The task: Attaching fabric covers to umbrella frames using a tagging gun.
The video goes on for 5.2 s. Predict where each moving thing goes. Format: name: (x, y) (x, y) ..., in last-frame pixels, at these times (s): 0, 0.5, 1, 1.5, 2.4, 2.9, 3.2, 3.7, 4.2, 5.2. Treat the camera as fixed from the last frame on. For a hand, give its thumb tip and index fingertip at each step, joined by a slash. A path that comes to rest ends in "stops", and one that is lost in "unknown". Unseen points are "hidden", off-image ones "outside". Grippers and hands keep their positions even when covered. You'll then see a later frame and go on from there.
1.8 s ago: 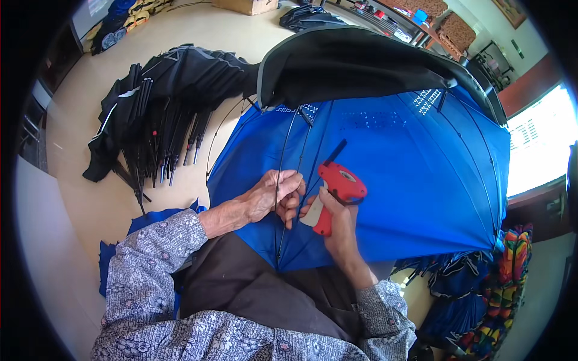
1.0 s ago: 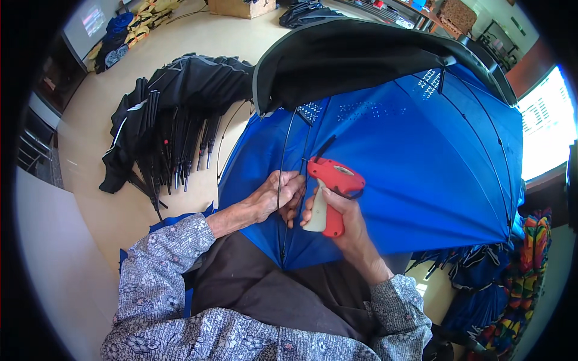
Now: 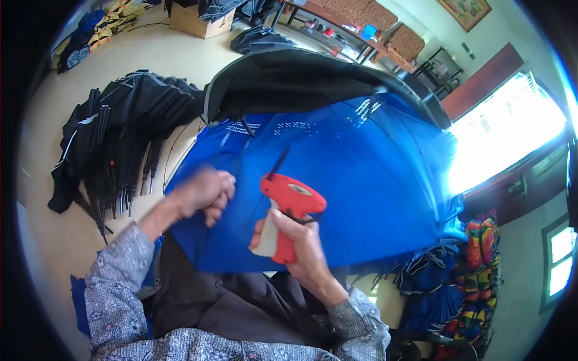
red tagging gun: (289, 204) (296, 223) (258, 241) (279, 226) (296, 148) (287, 156) (283, 154) (285, 151) (281, 213) (265, 211)
blue and black double-layer umbrella: (321, 149) (304, 149) (316, 160) (305, 142) (285, 161) (294, 168) (294, 168) (299, 162) (288, 152) (301, 154)
left hand: (237, 178)/(226, 195) (154, 111)/(158, 117) (280, 122)/(288, 110) (216, 155)/(217, 169) (259, 143)/(262, 154) (259, 145)/(265, 160) (256, 145)/(262, 161) (261, 146)/(266, 146) (242, 201)/(253, 213) (239, 205)/(240, 222)
right hand: (274, 211)/(270, 210) (277, 239)/(275, 227) (242, 252)/(239, 247) (264, 239)/(260, 235) (279, 150)/(281, 149) (276, 153)/(273, 152) (273, 149)/(269, 149) (272, 150)/(270, 152) (269, 217)/(266, 215) (261, 213)/(250, 217)

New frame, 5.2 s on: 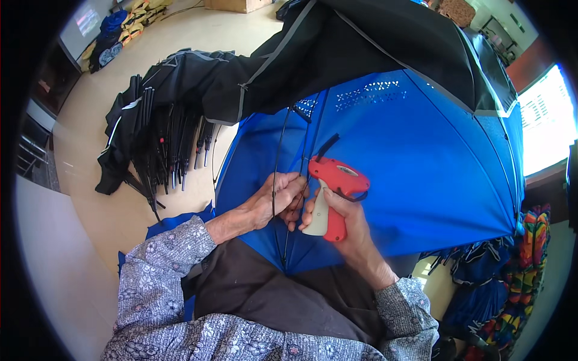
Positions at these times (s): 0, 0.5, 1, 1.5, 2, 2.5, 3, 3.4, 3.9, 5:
red tagging gun: (335, 185) (330, 181) (338, 180) (461, 169) (350, 211) (318, 231) (355, 202) (355, 180) (346, 157) (341, 171)
blue and black double-layer umbrella: (375, 122) (370, 117) (386, 121) (381, 99) (404, 130) (377, 111) (364, 110) (339, 112) (340, 118) (353, 121)
left hand: (305, 177)/(305, 196) (301, 174)/(302, 196) (308, 180)/(305, 198) (264, 120)/(255, 137) (292, 104)/(278, 38) (196, 23)/(206, 20) (243, 131)/(252, 133) (299, 102)/(315, 121) (302, 151)/(308, 168) (303, 158)/(304, 179)
right hand: (330, 188)/(317, 191) (326, 187)/(312, 189) (326, 188)/(321, 189) (445, 196)/(427, 173) (329, 231)/(326, 214) (299, 254)/(296, 242) (338, 216)/(334, 211) (339, 191)/(337, 188) (329, 161)/(329, 160) (335, 176)/(325, 177)

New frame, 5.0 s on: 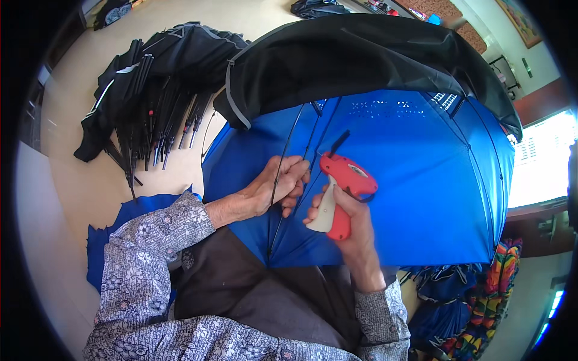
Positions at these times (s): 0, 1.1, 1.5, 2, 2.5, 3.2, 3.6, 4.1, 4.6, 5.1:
red tagging gun: (344, 182) (342, 177) (338, 175) (369, 194) (325, 168) (348, 154) (344, 179) (332, 196) (335, 217) (405, 204)
blue and black double-layer umbrella: (366, 135) (379, 136) (377, 136) (407, 126) (399, 50) (383, 9) outside outside (404, 45) (344, 140)
left hand: (309, 162)/(305, 183) (308, 159)/(303, 181) (309, 162)/(302, 182) (318, 113)/(312, 136) unknown
right hand: (338, 186)/(326, 185) (336, 182)/(324, 184) (327, 182)/(322, 180) (323, 222)/(328, 207) (313, 177)/(318, 178) (328, 165)/(333, 157) (320, 194)/(324, 181) (309, 226)/(311, 201) (338, 244)/(336, 214) (389, 231)/(380, 184)

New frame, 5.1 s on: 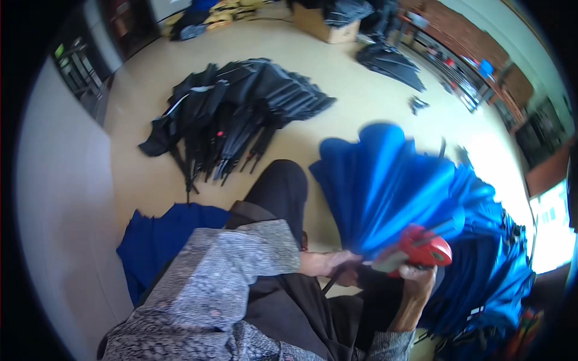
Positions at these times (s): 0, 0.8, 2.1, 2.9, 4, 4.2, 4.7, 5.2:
red tagging gun: (422, 250) (418, 244) (424, 255) (405, 307) (409, 290) (411, 286) (486, 271) (376, 212)
blue and black double-layer umbrella: (384, 190) (252, 80) (171, 194) stops
blue and black double-layer umbrella: hidden hidden (449, 229) (440, 265) (440, 264) (432, 261) (516, 177) (476, 98)
left hand: (359, 260)/(360, 272) (222, 120)/(224, 133) (355, 199)/(354, 196) (368, 205)/(364, 203) (401, 273)/(396, 273) (361, 295)/(350, 291) (349, 262)/(362, 237) (349, 205)/(353, 208)
right hand: (400, 272)/(403, 230) (398, 265)/(400, 233) (423, 249)/(421, 248) (397, 304)/(401, 301) (405, 299)/(392, 285) (406, 293)/(401, 277) (432, 288)/(431, 246) (354, 234)/(352, 193)

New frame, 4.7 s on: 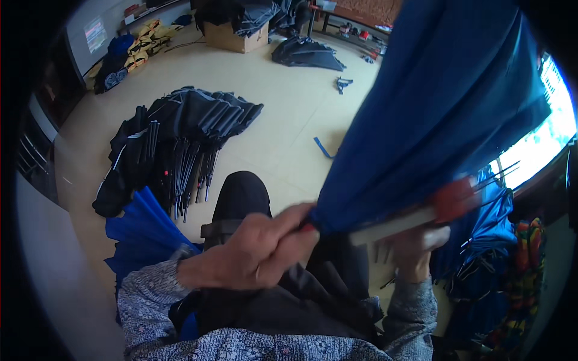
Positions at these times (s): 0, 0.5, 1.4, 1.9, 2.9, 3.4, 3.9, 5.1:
red tagging gun: (444, 204) (325, 191) (432, 160) (443, 106) (376, 228) (414, 278) (442, 296) (469, 213)
blue and black double-layer umbrella: (433, 117) (385, 66) (486, 98) (455, 114) (370, 74) (372, 147) (346, 158) (328, 126)
left hand: (313, 236)/(317, 214) (302, 195)/(307, 197) (332, 205)/(322, 242) (209, 254)/(203, 277) (321, 188)/(317, 198) (205, 152)/(205, 137) (146, 137)/(134, 121) (243, 189)/(247, 173)
right hand: (400, 236)/(385, 202) (312, 216)/(300, 184) (432, 164)/(414, 152) (442, 104)/(428, 98) (362, 244)/(355, 231) (387, 273)/(402, 251) (421, 295)/(417, 258) (454, 215)/(455, 203)

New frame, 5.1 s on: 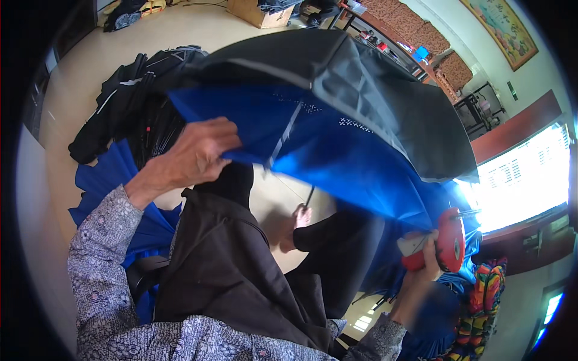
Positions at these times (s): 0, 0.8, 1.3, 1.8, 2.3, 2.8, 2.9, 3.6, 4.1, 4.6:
red tagging gun: (444, 242) (382, 259) (389, 257) (384, 283) (326, 158) (304, 156) (303, 156) (306, 156) (310, 152) (304, 210)
blue and black double-layer umbrella: (334, 122) (324, 146) (325, 151) (321, 159) (331, 165) (340, 177) (338, 180) (337, 180) (335, 174) (332, 165)
left hand: (227, 163)/(235, 147) (231, 77)/(228, 72) (281, 103)/(289, 116) (294, 145)/(298, 156) (284, 143)/(289, 151) (280, 142)/(281, 144) (276, 142)/(276, 138) (276, 142)/(271, 137) (280, 139)/(281, 149) (261, 185)/(272, 206)
right hand: (430, 240)/(433, 229) (360, 267)/(369, 257) (371, 264)/(378, 256) (366, 301)/(370, 275) (313, 146)/(313, 146) (295, 152)/(292, 154) (297, 151)/(293, 152) (301, 149)/(294, 149) (294, 147)/(292, 150) (292, 211)/(289, 207)

